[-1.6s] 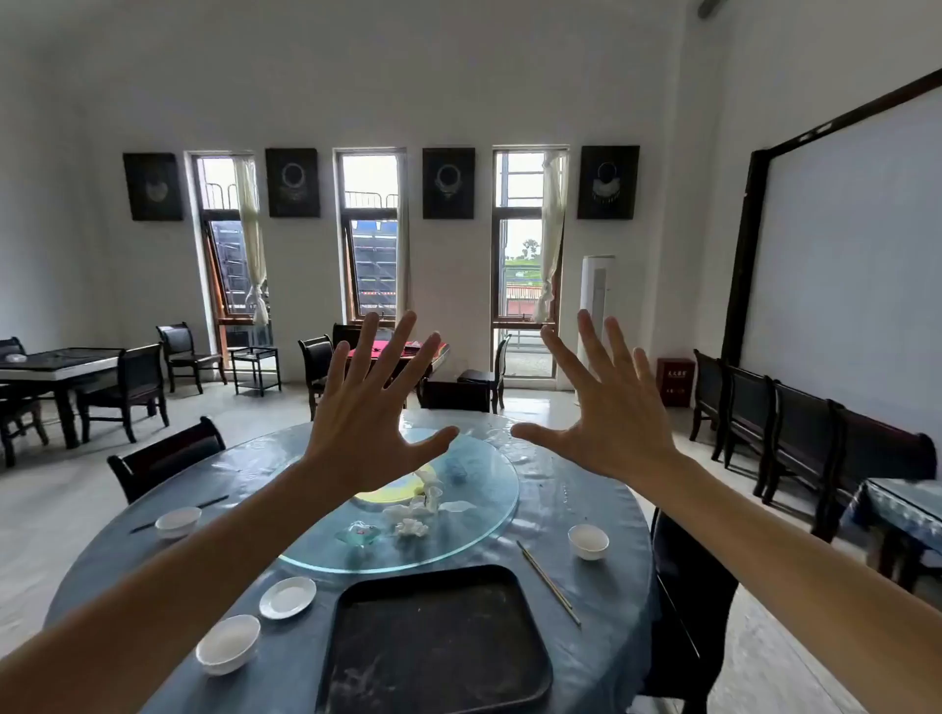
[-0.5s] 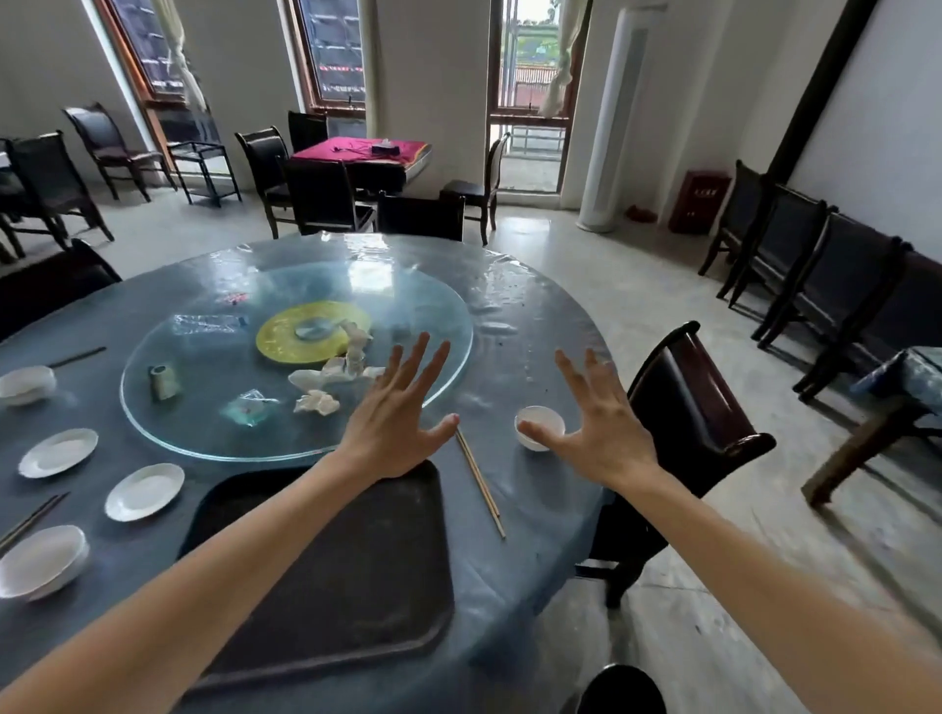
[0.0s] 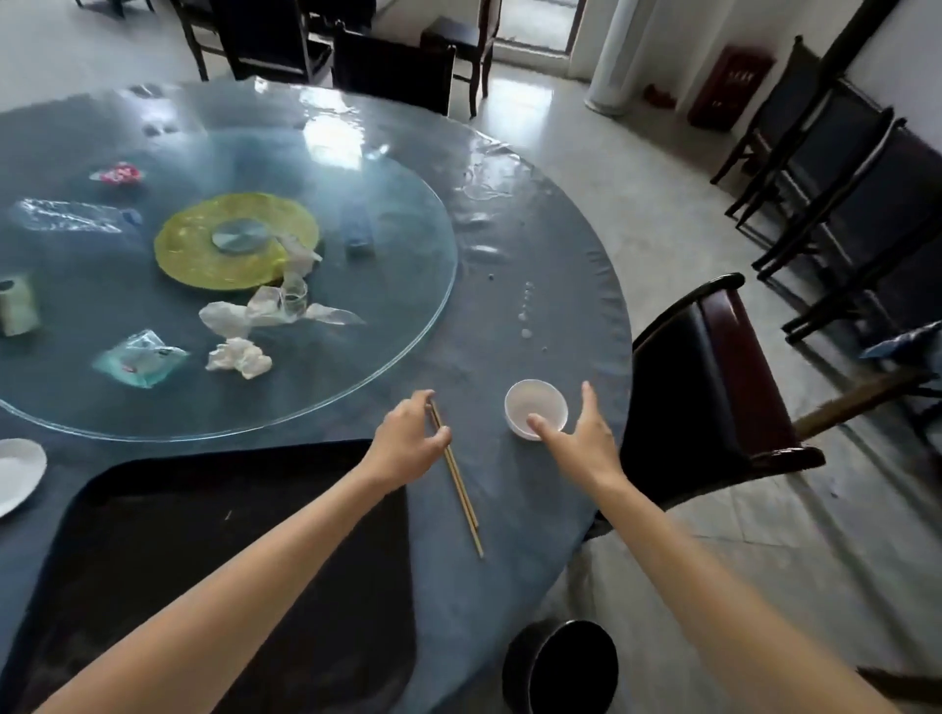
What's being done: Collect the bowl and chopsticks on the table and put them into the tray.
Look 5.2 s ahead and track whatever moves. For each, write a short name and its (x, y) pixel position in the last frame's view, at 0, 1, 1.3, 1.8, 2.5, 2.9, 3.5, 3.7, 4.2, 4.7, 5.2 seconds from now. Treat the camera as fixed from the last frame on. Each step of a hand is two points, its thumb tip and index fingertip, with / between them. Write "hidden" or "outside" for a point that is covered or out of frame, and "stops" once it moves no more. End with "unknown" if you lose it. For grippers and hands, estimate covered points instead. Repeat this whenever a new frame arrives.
white bowl: (536, 409) (536, 409) (537, 408) (537, 409) (537, 410) (530, 419) (454, 450) (371, 522) outside outside outside
pair of wooden chopsticks: (456, 477) (452, 464) (463, 461) (461, 444) (459, 428) (460, 445) (390, 516) (290, 649) outside outside outside
left hand: (447, 432)/(430, 398) (461, 466)/(455, 467) (463, 460)/(460, 456) (460, 431)/(454, 430) (456, 442)/(449, 434) (455, 460)/(447, 456) (393, 499)/(383, 486) (284, 630)/(273, 606) outside outside outside
right hand: (530, 418)/(586, 382) (557, 424)/(560, 410) (558, 424)/(560, 406) (557, 425)/(560, 407) (555, 425)/(561, 408) (550, 436)/(553, 415) (485, 467)/(477, 435) (410, 540)/(398, 498) outside outside outside

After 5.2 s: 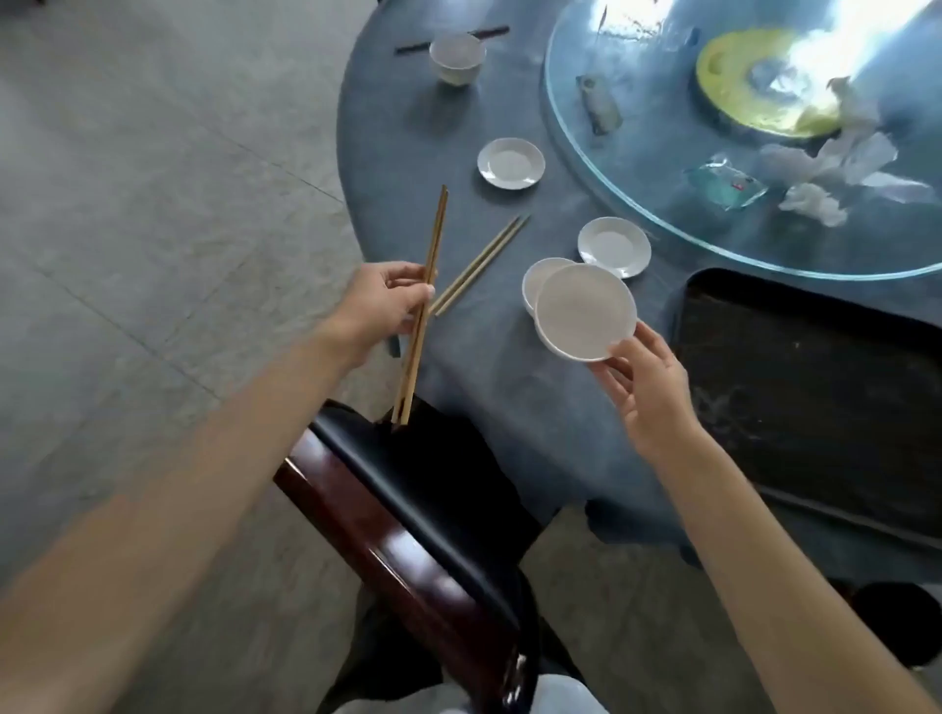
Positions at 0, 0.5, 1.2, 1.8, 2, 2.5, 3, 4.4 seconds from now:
white bowl: (584, 312) (573, 282) (563, 287) (561, 301) (539, 301) (361, 273) (195, 129) (465, 24)
white bowl: (546, 286) (546, 286) (558, 296) (556, 310) (535, 310) (363, 284) (201, 142) (458, 23)
pair of wooden chopsticks: (421, 306) (470, 257) (467, 269) (446, 274) (404, 280) (208, 278) (100, 166) outside
pair of wooden chopsticks: (480, 266) (480, 266) (464, 270) (445, 275) (401, 281) (202, 277) (93, 164) outside
left hand: (429, 292)/(435, 281) (476, 249)/(481, 247) (478, 265)/(470, 244) (461, 265)/(469, 267) (417, 262)/(432, 262) (211, 250)/(218, 237) (106, 140)/(126, 137) (439, 1)/(439, 1)
right hand: (612, 338)/(621, 318) (587, 308)/(597, 300) (565, 308)/(580, 306) (557, 336)/(575, 318) (538, 335)/(552, 313) (362, 309)/(376, 285) (193, 155)/(209, 139) (450, 28)/(474, 38)

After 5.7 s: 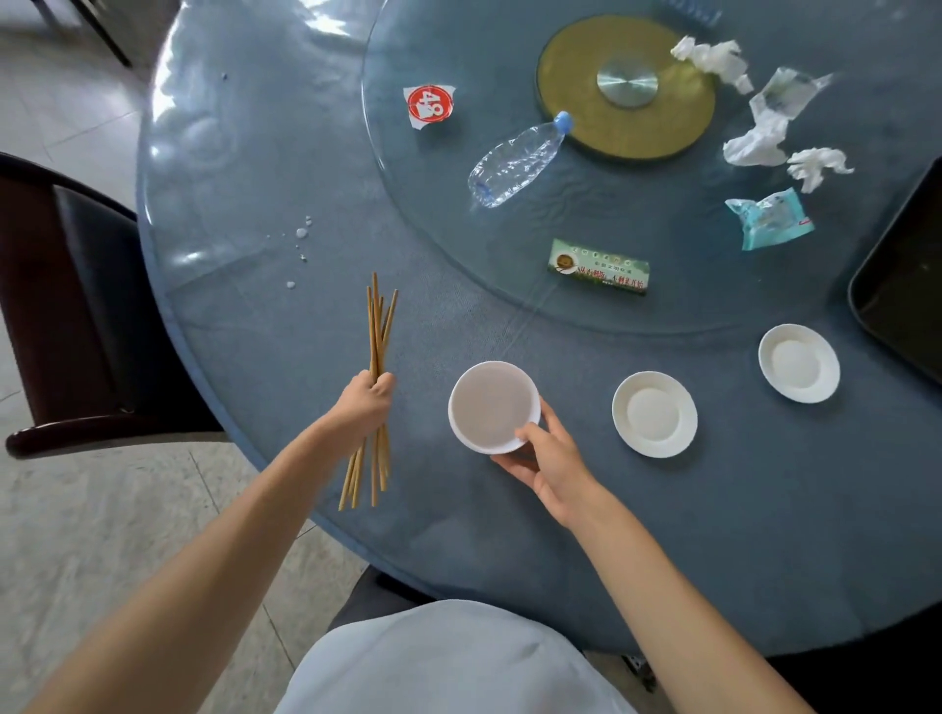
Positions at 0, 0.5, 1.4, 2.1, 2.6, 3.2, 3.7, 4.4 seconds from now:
white bowl: (495, 406) (578, 469) outside outside outside outside outside outside
white bowl: (495, 412) (575, 473) outside outside outside outside outside outside
white bowl: (495, 417) (570, 472) outside outside outside outside outside outside
pair of wooden chopsticks: (374, 395) (443, 442) outside outside outside outside outside outside
pair of wooden chopsticks: (374, 397) (443, 445) outside outside outside outside outside outside
pair of wooden chopsticks: (377, 397) (443, 443) outside outside outside outside outside outside
left hand: (387, 379)/(378, 390) (459, 411)/(447, 432) outside outside outside outside outside outside
right hand: (518, 437)/(521, 397) (600, 508)/(603, 458) outside outside outside outside outside outside

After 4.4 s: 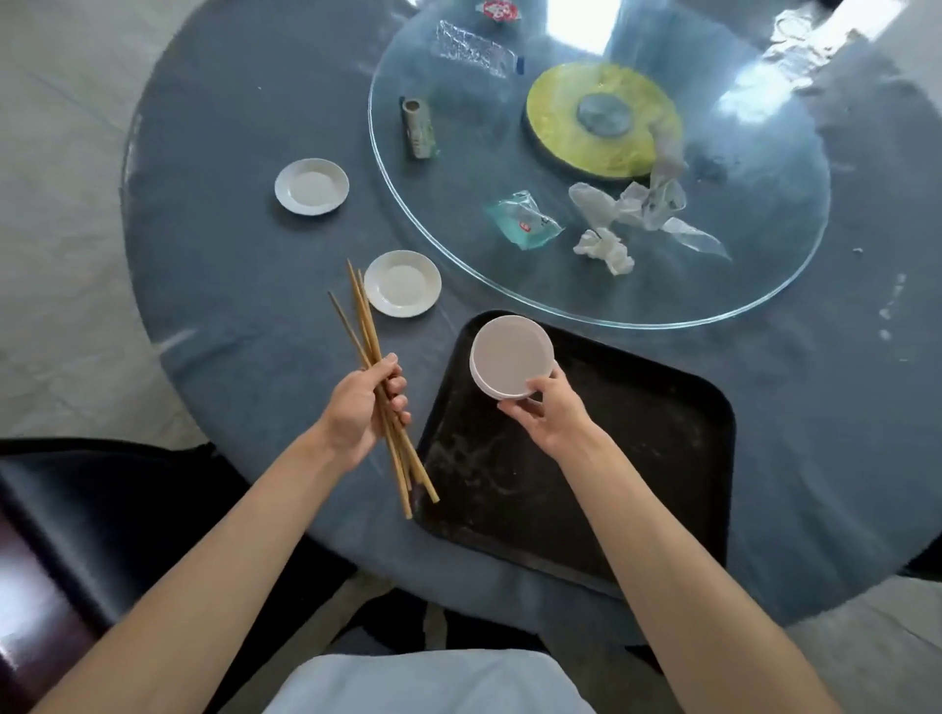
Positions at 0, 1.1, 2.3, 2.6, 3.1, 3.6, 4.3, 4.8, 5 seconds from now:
pair of wooden chopsticks: (383, 393) (564, 380) (538, 436) (537, 431) (528, 439) (524, 446) (520, 458) stops
pair of wooden chopsticks: (383, 396) (564, 380) (538, 436) (537, 431) (528, 439) (524, 446) (520, 458) stops
pair of wooden chopsticks: (384, 396) (564, 380) (538, 436) (537, 431) (528, 439) (524, 446) (520, 458) stops
left hand: (396, 357)/(397, 375) (552, 401)/(567, 408) (537, 463)/(523, 431) (526, 460)/(517, 436) (522, 454)/(505, 425) (519, 452)/(513, 417) (481, 420)/(475, 401) (301, 237)/(290, 237) (293, 233)/(297, 234)
right hand: (525, 393)/(534, 357) (540, 388)/(544, 365) (527, 416)/(545, 420) (531, 426)/(545, 417) (533, 429)/(553, 408) (536, 430)/(553, 407) (584, 363)/(585, 350) (445, 252)/(447, 254) (425, 276)/(438, 288)

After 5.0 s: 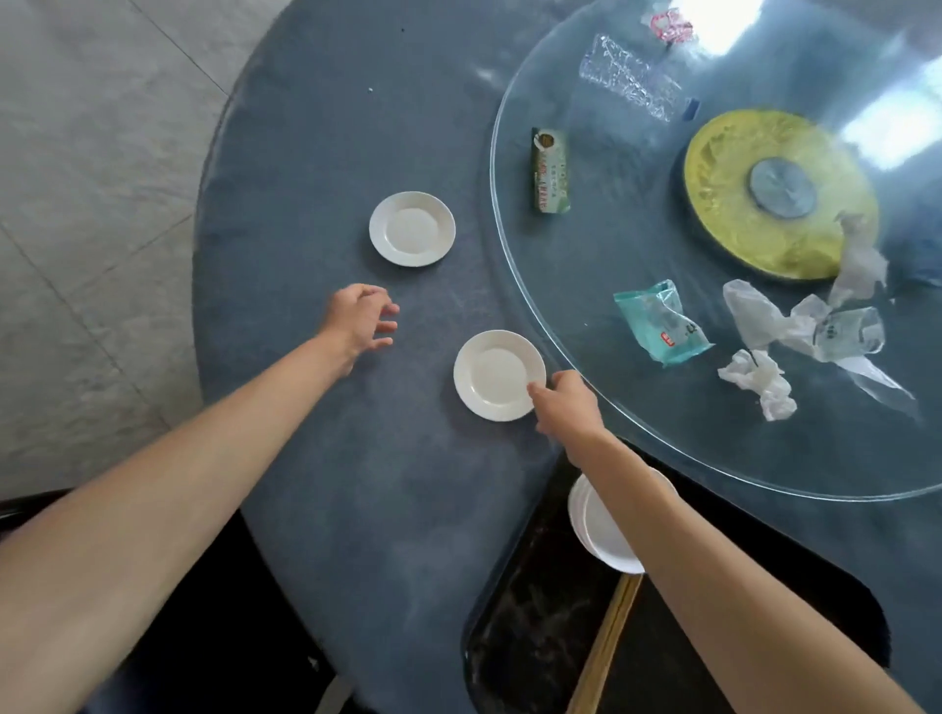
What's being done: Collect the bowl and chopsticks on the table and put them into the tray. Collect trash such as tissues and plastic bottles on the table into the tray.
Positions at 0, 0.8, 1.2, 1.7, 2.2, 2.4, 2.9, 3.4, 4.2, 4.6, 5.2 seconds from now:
small white saucer: (499, 375) (438, 225) (413, 232) (416, 250) (477, 490) (515, 602) (540, 623) (541, 640) stops
small white saucer: (412, 228) (401, 223) (415, 238) (420, 256) (478, 485) (513, 593) (537, 618) (538, 636) stops
crumpled tissue ball: (760, 383) (760, 383) (760, 383) (760, 383) (760, 383) (760, 383) (760, 383) (760, 383) (760, 383) (760, 383) (774, 364)
thin white tissue: (880, 384) (880, 384) (880, 384) (880, 384) (880, 384) (880, 384) (880, 384) (880, 384) (880, 384) (880, 384) (902, 385)
left hand: (386, 300)/(389, 298) (386, 219)/(390, 206) (365, 227)/(374, 215) (368, 257)/(369, 240) (408, 514)/(409, 487) (452, 634)/(460, 615) (489, 656)/(500, 655) (503, 678)/(513, 712) (734, 432)/(748, 361) (776, 434)/(808, 348) (816, 380)/(815, 325)
right hand: (533, 382)/(542, 391) (483, 233)/(478, 215) (450, 231)/(437, 219) (462, 250)/(454, 236) (549, 516)/(545, 495) (590, 640)/(587, 614) (607, 669)/(606, 648) (627, 687)/(618, 660) (820, 489)/(859, 452) (789, 419)/(842, 378) (821, 368)/(848, 331)

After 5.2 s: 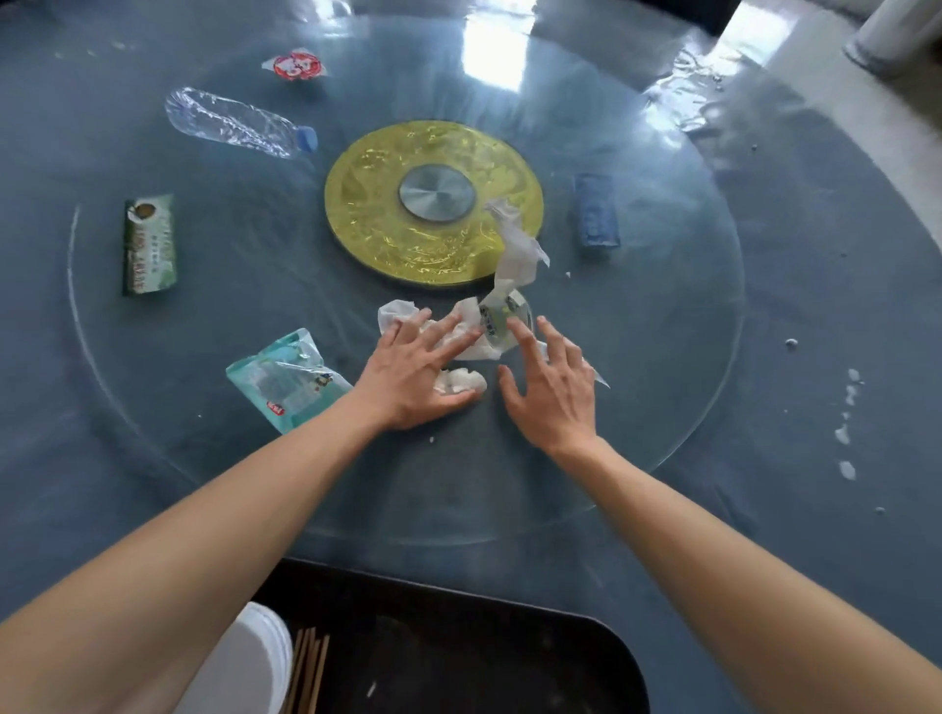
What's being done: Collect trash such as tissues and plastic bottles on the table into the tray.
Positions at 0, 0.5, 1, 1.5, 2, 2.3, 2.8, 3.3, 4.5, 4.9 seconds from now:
crumpled tissue ball: (459, 383) (444, 351) (439, 256) (448, 282) (448, 497) outside outside outside hidden hidden
large crumpled white tissue: (434, 327) (438, 328) (427, 239) (429, 266) (426, 467) (398, 684) outside outside hidden hidden
thin white tissue: (577, 365) (546, 347) (505, 276) (515, 300) (543, 571) outside outside outside hidden hidden
twisted white tissue: (515, 247) (515, 247) (513, 225) (523, 243) (551, 458) outside outside outside hidden hidden
clear printed plastic wrapper: (505, 318) (508, 334) (487, 213) (494, 237) (500, 454) (514, 707) outside outside hidden hidden
teal plastic wrapper: (287, 380) (287, 380) (287, 380) (287, 380) (287, 380) (287, 380) (287, 380) (287, 380) (280, 132) (294, 137)
left hand: (477, 393)/(478, 328) (448, 355)/(458, 340) (431, 267)/(434, 245) (434, 286)/(438, 276) (441, 513)/(446, 479) outside/(422, 691) outside/(431, 687) (275, 499)/(256, 401) (256, 162)/(262, 82) (259, 160)/(258, 112)
right hand: (501, 372)/(513, 323) (528, 360)/(519, 353) (502, 240)/(495, 228) (518, 266)/(510, 258) (540, 495)/(528, 475) outside outside (349, 514)/(370, 432) (264, 144)/(274, 99) (282, 150)/(284, 103)

